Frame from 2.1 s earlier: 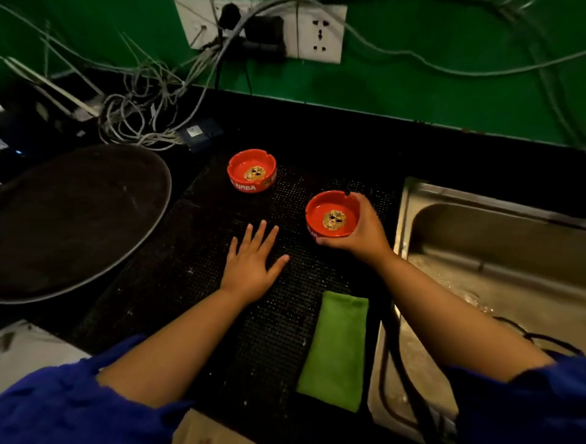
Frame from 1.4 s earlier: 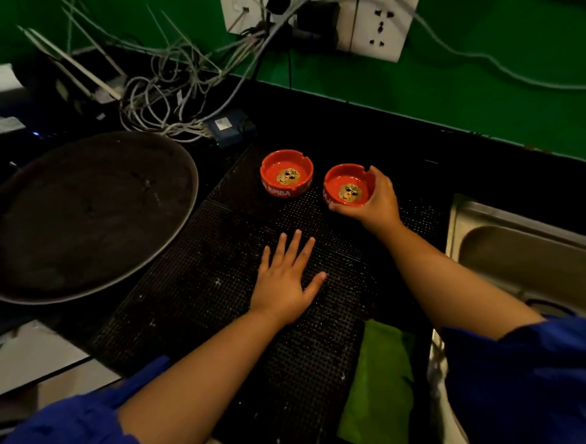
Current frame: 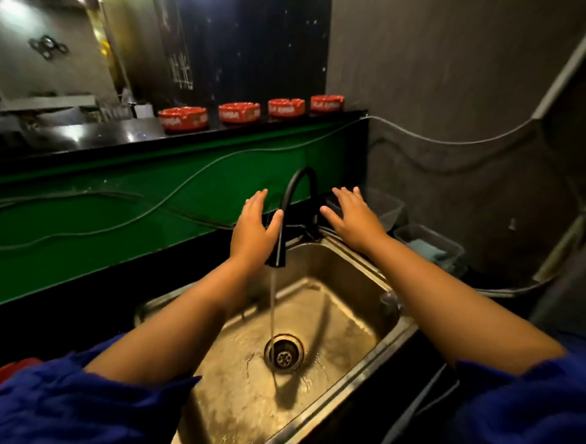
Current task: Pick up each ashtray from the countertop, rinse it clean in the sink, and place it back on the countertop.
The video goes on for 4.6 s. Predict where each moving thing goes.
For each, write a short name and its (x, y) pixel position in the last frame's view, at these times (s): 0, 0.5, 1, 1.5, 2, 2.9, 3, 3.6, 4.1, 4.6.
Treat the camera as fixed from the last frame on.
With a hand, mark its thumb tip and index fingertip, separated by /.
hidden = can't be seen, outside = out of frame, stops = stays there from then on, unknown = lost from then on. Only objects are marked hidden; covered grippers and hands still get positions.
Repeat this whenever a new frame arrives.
red ashtray: (183, 119) (183, 119) (187, 117) (195, 120) (239, 285) (275, 302) (275, 306) (277, 319) (273, 298) (269, 302)
left hand: (280, 210)/(264, 188) (234, 123)/(192, 99) (206, 114)/(152, 106) (219, 121)/(170, 107) (262, 304)/(216, 264) (258, 303)/(260, 298) (258, 312)/(261, 310) (259, 318)/(258, 314) (251, 307)/(265, 305) (239, 297)/(250, 299)
right hand: (323, 207)/(335, 186) (301, 141)/(317, 128) (279, 140)/(295, 128) (286, 162)/(301, 144) (301, 280)/(311, 253) (289, 289)/(281, 284) (285, 297)/(279, 292) (289, 332)/(276, 306) (287, 315)/(276, 279) (283, 327)/(269, 294)

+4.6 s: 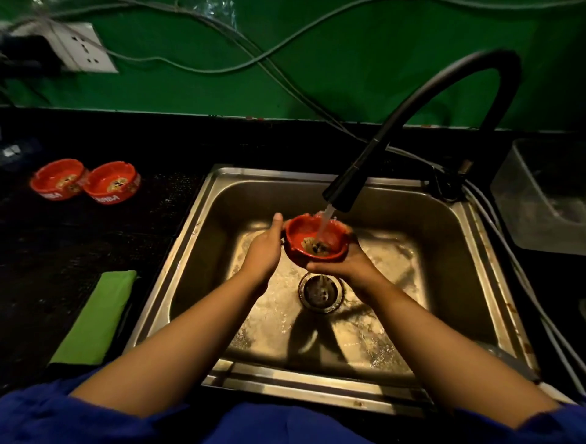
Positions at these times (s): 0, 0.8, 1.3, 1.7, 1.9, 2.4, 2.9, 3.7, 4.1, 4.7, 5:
red ashtray: (317, 239) (313, 238) (326, 235) (314, 240) (311, 220) (324, 246) (304, 220) (308, 241) (318, 249) (320, 246) (327, 247)
left hand: (277, 213)/(296, 222) (269, 213)/(294, 216) (278, 218)/(314, 229) (272, 212)/(297, 218) (266, 193)/(293, 199) (276, 228)/(300, 238) (254, 207)/(286, 210) (281, 222)/(300, 241) (289, 229)/(311, 241) (294, 223)/(311, 241) (294, 232)/(312, 238)
right hand: (305, 277)/(324, 229) (308, 268)/(315, 228) (323, 260)/(329, 217) (308, 270)/(314, 235) (300, 253)/(324, 205) (329, 263)/(327, 236) (297, 255)/(313, 209) (317, 218)/(311, 219) (329, 222)/(320, 219) (321, 282)/(325, 220) (325, 280)/(331, 226)

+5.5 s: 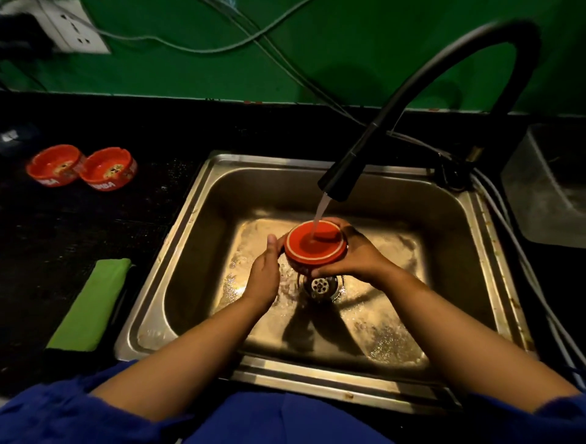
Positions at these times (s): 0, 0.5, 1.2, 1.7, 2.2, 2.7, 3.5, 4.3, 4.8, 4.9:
red ashtray: (316, 245) (295, 215) (322, 212) (317, 234) (314, 268) (269, 281) (81, 191) (72, 177) (95, 164) (98, 163)
left hand: (272, 235)/(296, 231) (248, 206)/(273, 203) (277, 193)/(300, 195) (286, 221)/(289, 204) (291, 240)/(305, 242) (255, 252)/(266, 273) (84, 221)/(80, 203) (77, 229)/(87, 208) stops
right hand: (312, 277)/(319, 222) (294, 249)/(302, 203) (314, 243)/(327, 191) (311, 252)/(316, 222) (331, 229)/(310, 251) (265, 316)/(291, 240) (112, 222)/(145, 175) (131, 203)/(169, 146) (145, 192)/(181, 150) (149, 191)/(181, 148)

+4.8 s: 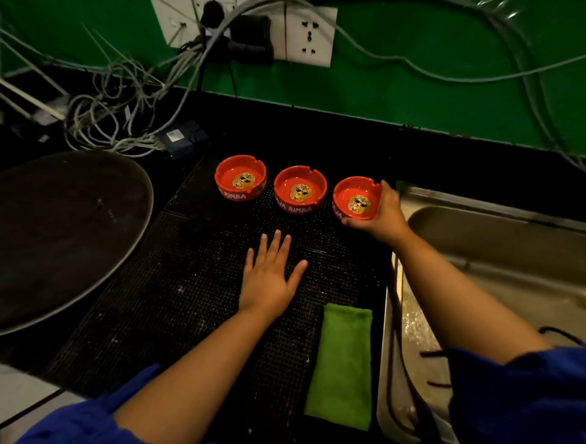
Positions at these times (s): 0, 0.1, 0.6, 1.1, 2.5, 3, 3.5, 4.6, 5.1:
left hand: (303, 265)/(286, 233) (303, 265)/(286, 233) (339, 266)/(327, 227) outside outside outside outside/(551, 273) (560, 309)/(556, 299) (578, 288)/(554, 292)
right hand: (344, 223)/(382, 181) (348, 222)/(381, 178) (399, 242)/(431, 211) outside outside outside outside outside/(585, 306) outside/(581, 326)

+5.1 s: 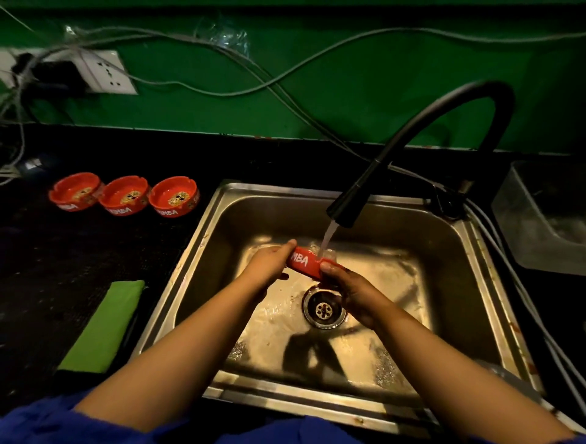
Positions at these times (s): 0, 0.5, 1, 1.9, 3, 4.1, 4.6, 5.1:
red ashtray: (309, 263) (329, 253) (320, 260) (331, 255) (324, 258) (315, 252) (317, 257) (321, 263)
left hand: (295, 238)/(296, 246) (293, 236)/(313, 238) (280, 239)/(301, 248) (298, 238)/(316, 253) (282, 241)/(304, 248) (306, 242)/(295, 227) (296, 242)/(302, 255) (298, 246)/(304, 263)
right hand: (319, 273)/(315, 270) (319, 288)/(339, 232) (320, 281)/(322, 252) (328, 269)/(332, 251) (327, 268)/(325, 257) (327, 243)/(313, 248) (339, 241)/(323, 239) (316, 303)/(328, 242)

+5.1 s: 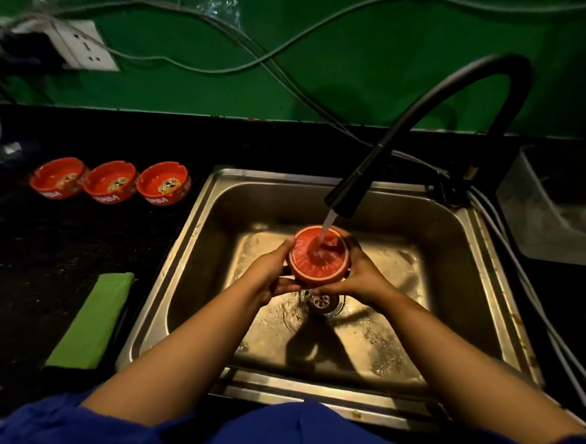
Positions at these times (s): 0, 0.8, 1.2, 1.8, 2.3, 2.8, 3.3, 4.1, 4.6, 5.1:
red ashtray: (319, 255) (337, 241) (306, 225) (338, 249) (308, 227) (322, 270) (281, 280) (149, 253) (19, 244) (21, 237)
left hand: (295, 236)/(301, 254) (293, 221)/(310, 219) (258, 213)/(281, 210) (284, 226)/(314, 231) (266, 215)/(284, 215) (316, 268)/(317, 253) (253, 261)/(270, 258) (100, 262)/(91, 239) outside outside
right hand: (314, 295)/(326, 231) (326, 270)/(341, 231) (295, 257)/(315, 216) (324, 283)/(344, 233) (302, 258)/(318, 214) (321, 271)/(317, 269) (286, 279)/(285, 267) (120, 290)/(169, 229) outside/(45, 215) outside/(46, 209)

